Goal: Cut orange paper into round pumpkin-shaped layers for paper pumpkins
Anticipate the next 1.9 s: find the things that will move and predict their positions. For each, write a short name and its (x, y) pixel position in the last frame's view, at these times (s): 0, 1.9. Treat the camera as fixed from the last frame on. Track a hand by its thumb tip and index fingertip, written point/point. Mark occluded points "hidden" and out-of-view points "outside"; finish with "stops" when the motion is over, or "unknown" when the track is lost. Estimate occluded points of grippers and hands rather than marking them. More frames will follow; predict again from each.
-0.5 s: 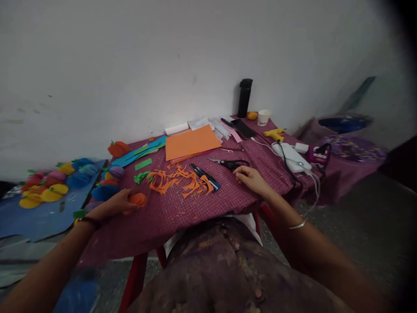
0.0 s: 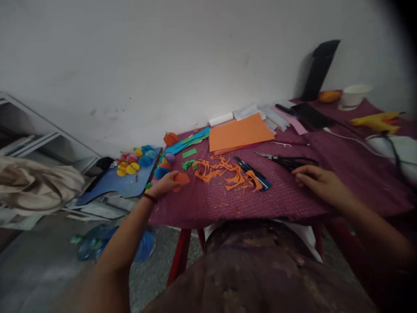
round orange paper cutouts: (182, 179) (176, 187)
blue and black stapler: (253, 173) (248, 159)
left hand: (183, 183)/(182, 179) (179, 191)/(175, 192)
right hand: (296, 175)/(293, 174) (250, 161)/(245, 165)

